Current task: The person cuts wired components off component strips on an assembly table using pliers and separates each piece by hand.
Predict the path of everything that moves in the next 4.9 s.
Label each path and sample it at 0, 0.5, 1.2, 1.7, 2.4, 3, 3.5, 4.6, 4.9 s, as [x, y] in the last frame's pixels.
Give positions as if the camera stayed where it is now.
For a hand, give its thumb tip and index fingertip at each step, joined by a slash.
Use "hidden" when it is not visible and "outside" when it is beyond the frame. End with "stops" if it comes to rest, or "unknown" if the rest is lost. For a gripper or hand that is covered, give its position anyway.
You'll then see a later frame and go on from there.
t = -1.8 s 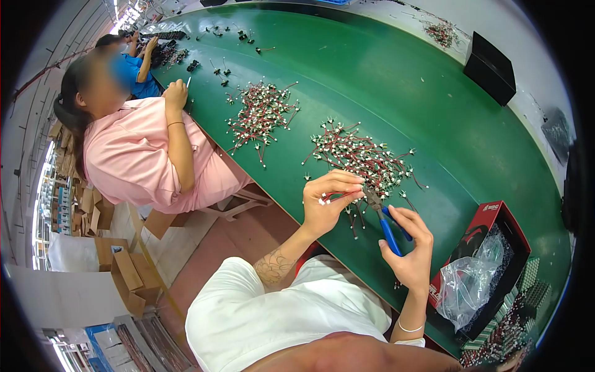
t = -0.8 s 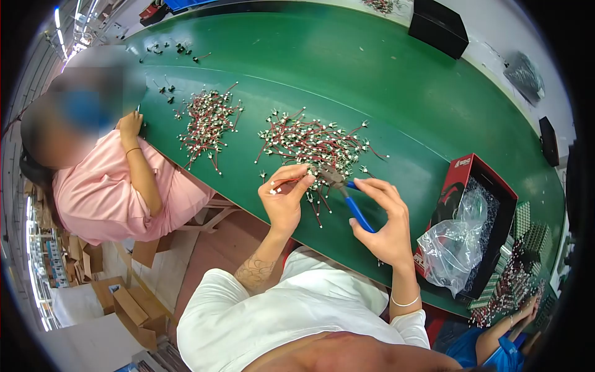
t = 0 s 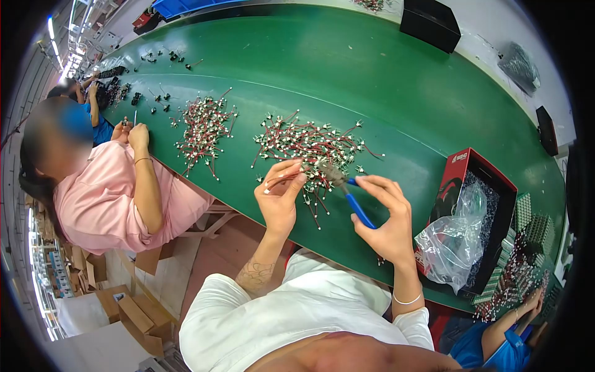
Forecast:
blue-handled pliers: [348, 189] [349, 186] [338, 203] [340, 210] [339, 199] [348, 190] [343, 207] [336, 209] [332, 206]
strip of red-wired components: [288, 177] [265, 173] [283, 189] [286, 187] [293, 192] [287, 178] [292, 189] [279, 166] [280, 158]
left hand: [305, 179]/[299, 170] [281, 167]/[275, 161] [301, 190]/[296, 182] [296, 193]/[289, 185] [304, 185]/[300, 179] [304, 178]/[295, 170] [308, 192]/[301, 186] [278, 166]/[292, 169] [278, 157]/[293, 162]
right hand: [359, 217]/[356, 181] [362, 215]/[360, 180] [353, 228]/[345, 195] [355, 244]/[340, 211] [353, 228]/[346, 195] [360, 220]/[358, 183] [355, 233]/[345, 203] [342, 234]/[334, 209] [345, 236]/[336, 211]

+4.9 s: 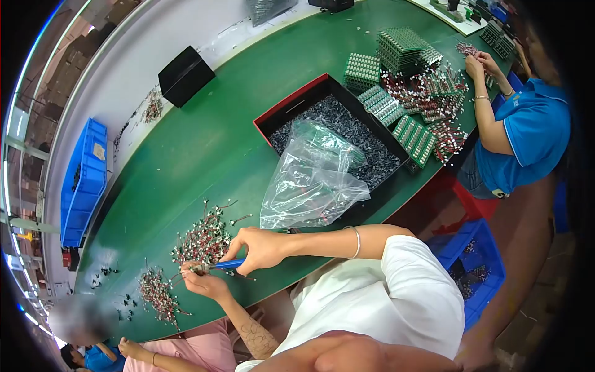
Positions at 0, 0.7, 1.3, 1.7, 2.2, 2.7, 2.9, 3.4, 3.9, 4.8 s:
blue-handled pliers: [218, 266] [219, 250] [218, 247] [215, 201] [215, 200] [212, 232] [211, 255] [213, 248] [215, 262] [223, 268]
strip of red-wired components: [186, 271] [176, 256] [176, 255] [174, 191] [173, 189] [172, 234] hidden hidden hidden hidden
strip of red-wired components: [271, 262] [271, 262] [271, 262] [271, 262] [255, 249] [212, 277] [191, 293] [180, 289] [177, 291] [179, 296]
left hand: [184, 271]/[195, 264] [177, 250]/[188, 247] [181, 254]/[185, 258] [275, 259]/[265, 247] [267, 255]/[252, 243] [215, 283]/[212, 264] [206, 287]/[193, 280] [200, 281]/[190, 280] [201, 278]/[192, 279] [204, 286]/[193, 287]
right hand: [246, 271]/[229, 265] [237, 260]/[218, 251] [243, 252]/[222, 240] [228, 227]/[216, 202] [228, 223]/[216, 198] [232, 248]/[209, 228] [234, 266]/[210, 252] [240, 250]/[212, 239] [239, 264]/[211, 254] [243, 273]/[230, 272]

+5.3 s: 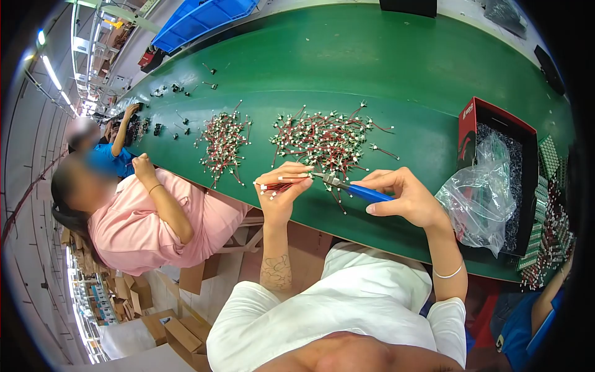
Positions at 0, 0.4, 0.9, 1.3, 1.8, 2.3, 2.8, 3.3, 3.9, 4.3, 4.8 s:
blue-handled pliers: [353, 189] [354, 190] [355, 192] [349, 192] [352, 180] [352, 182] [361, 166] [350, 180] [350, 187] [365, 161] [350, 178]
strip of red-wired components: [286, 183] [286, 184] [287, 186] [282, 183] [293, 174] [299, 179] [292, 167] [292, 175] [287, 175] [287, 174] [291, 178]
left hand: [312, 184]/[305, 182] [310, 184]/[303, 182] [310, 188]/[304, 185] [304, 185]/[294, 179] [303, 165]/[304, 163] [312, 171]/[305, 166] [308, 158]/[301, 150] [310, 169]/[304, 162] [308, 175]/[300, 167] [304, 160]/[300, 155] [308, 172]/[301, 165]
right hand: [368, 210]/[353, 191] [370, 212]/[355, 189] [370, 214]/[355, 192] [368, 215]/[354, 202] [367, 202]/[354, 189] [365, 200]/[352, 182] [373, 192]/[365, 161] [368, 204]/[355, 171] [369, 213]/[350, 187] [383, 185]/[374, 156] [369, 202]/[356, 170]

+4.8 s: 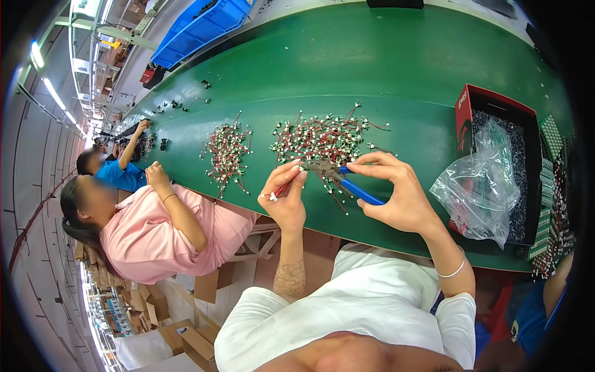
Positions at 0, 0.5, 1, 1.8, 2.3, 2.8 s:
blue-handled pliers: [345, 179] [345, 186] [358, 162] [356, 169] [344, 180] [350, 177]
strip of red-wired components: [286, 182] [283, 182] [289, 178] [280, 174] [290, 176] [288, 170]
right hand: [365, 201]/[350, 170] [367, 208]/[351, 187] [378, 187]/[368, 155] [370, 200]/[357, 172] [368, 200]/[348, 170] [367, 204]/[351, 176]

